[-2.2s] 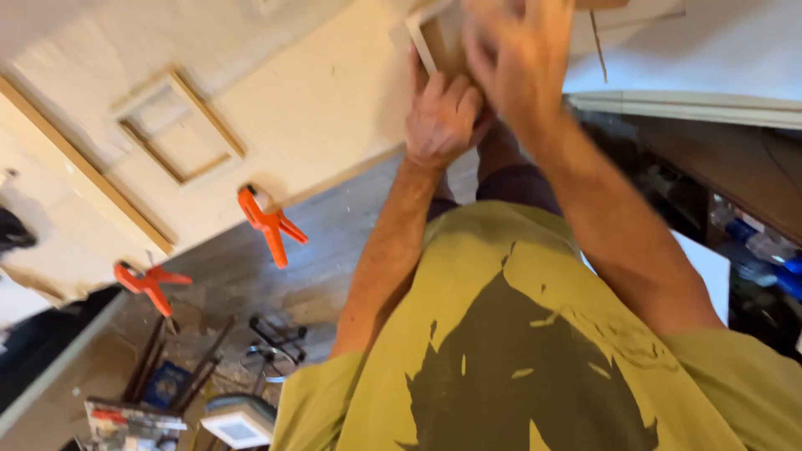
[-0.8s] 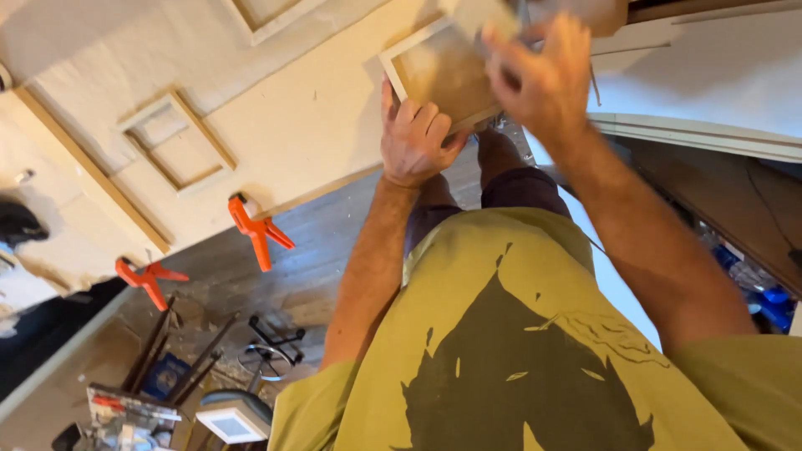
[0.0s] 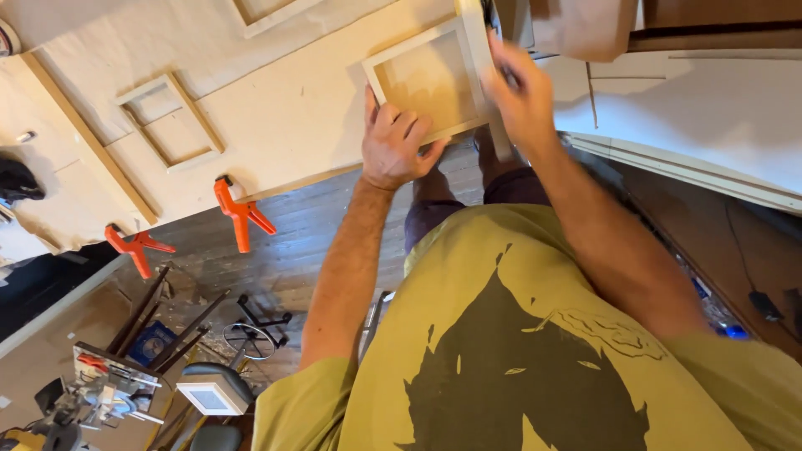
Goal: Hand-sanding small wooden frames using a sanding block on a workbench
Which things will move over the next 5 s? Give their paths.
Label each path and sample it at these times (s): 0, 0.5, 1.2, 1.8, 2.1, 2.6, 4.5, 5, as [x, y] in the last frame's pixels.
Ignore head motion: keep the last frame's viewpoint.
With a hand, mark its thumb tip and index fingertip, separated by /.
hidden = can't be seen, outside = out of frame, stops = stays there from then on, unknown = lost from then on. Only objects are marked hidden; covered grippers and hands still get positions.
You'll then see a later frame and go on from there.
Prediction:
long wooden sanding block: [484, 69] [482, 78] [517, 142] [517, 150] [488, 171] [541, 159] [518, 128] [581, 113]
small square wooden frame: [426, 85] [419, 85] [436, 104] [287, 81] [215, 70] [95, 52] hidden hidden
small square wooden frame: [169, 121] [169, 121] [169, 121] [169, 121] [169, 121] [310, 105] hidden [444, 101]
left hand: [447, 130]/[423, 125] [446, 134]/[425, 125] [428, 123]/[432, 131] [173, 95]/[176, 80] [185, 128]/[172, 107] [318, 155]/[326, 147] unknown
right hand: [487, 74]/[488, 52] [489, 78]/[488, 73] [528, 144]/[543, 113] [525, 155]/[546, 127] [496, 177]/[507, 144] [548, 161]/[567, 134] [524, 121]/[523, 97] [588, 99]/[593, 74]

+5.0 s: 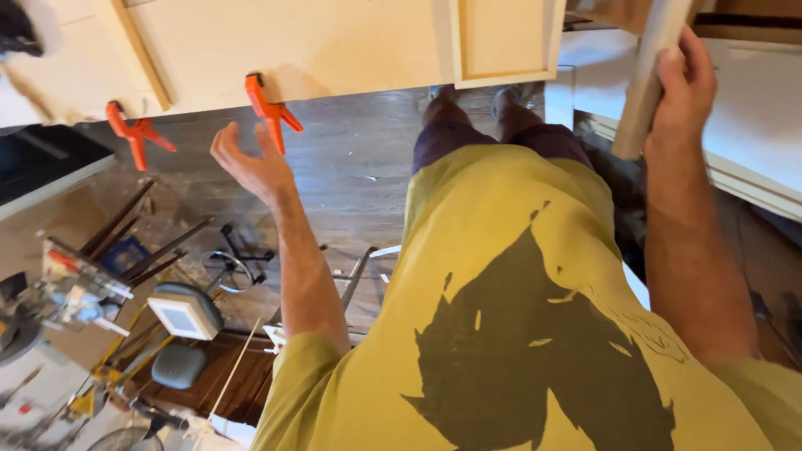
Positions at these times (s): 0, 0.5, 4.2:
long wooden sanding block: [652, 69] [570, 65] [523, 16]
small square wooden frame: [506, 31] [515, 32] [491, 24]
left hand: [261, 124]/[242, 123] [501, 94]/[494, 62] [490, 72]/[469, 46]
right hand: [665, 54]/[677, 27] [581, 37]/[587, 8] [517, 21]/[522, 7]

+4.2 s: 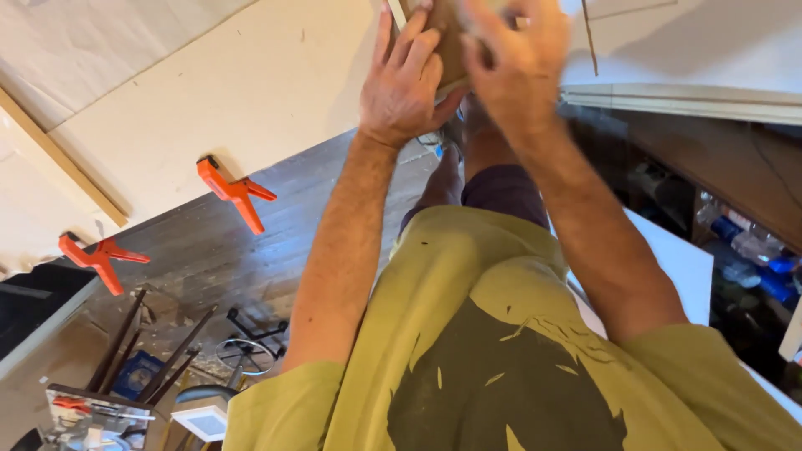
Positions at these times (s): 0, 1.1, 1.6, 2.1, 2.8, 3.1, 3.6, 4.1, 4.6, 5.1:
long wooden sanding block: [489, 15] [524, 2] [528, 30] [532, 52] [534, 10] outside [625, 187] [586, 166] [592, 139] [560, 50]
small square wooden frame: [451, 35] [459, 31] [457, 29] [454, 30] [459, 17] [452, 20] [458, 18] outside [432, 5] [468, 24]
left hand: [473, 84]/[438, 64] [477, 85]/[438, 74] [473, 79]/[435, 67] [472, 89]/[433, 78] [477, 82]/[433, 72] [471, 84]/[429, 79] [420, 68]/[442, 51] [471, 59]/[466, 54] [359, 4]/outside [436, 81]/[428, 50]
right hand: [482, 23]/[486, 5] [512, 7]/outside unknown

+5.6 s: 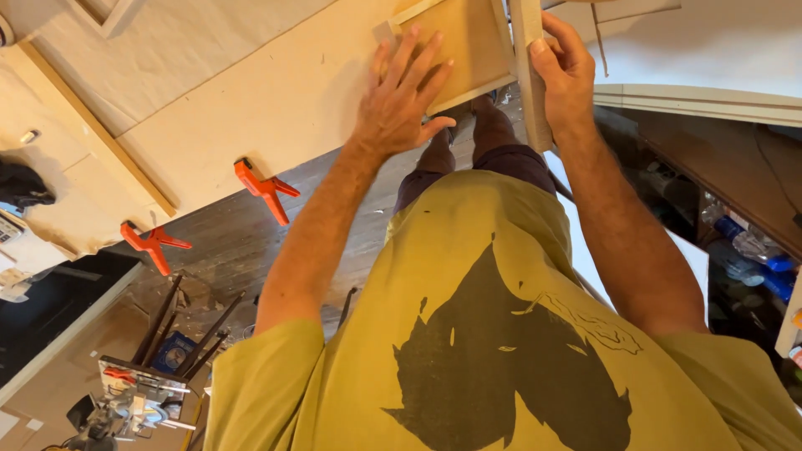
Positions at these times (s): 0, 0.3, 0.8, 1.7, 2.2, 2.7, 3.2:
long wooden sanding block: [531, 63] [532, 70] [538, 109] [535, 54] [524, 48] [523, 51] [523, 70]
left hand: [457, 122]/[445, 65] [457, 106]/[425, 86] [453, 95]/[419, 82] [451, 99]/[440, 97] [445, 96]/[466, 81] stops
right hand: [535, 47]/[533, 18] [537, 69]/[541, 35] [538, 97]/[540, 68] [532, 58]/[544, 20] [514, 53]/[529, 19] [518, 16]/[524, 34] [524, 65]/[526, 35]

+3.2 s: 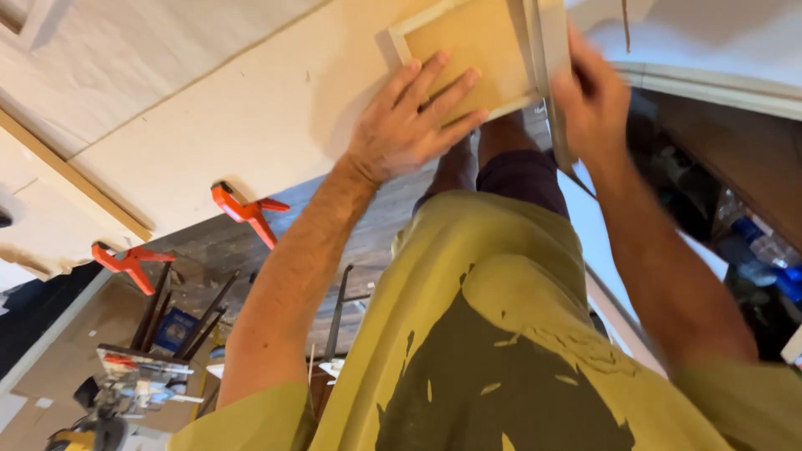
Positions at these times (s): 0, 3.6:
left hand: [461, 110]/[488, 107] [470, 113]/[432, 100]

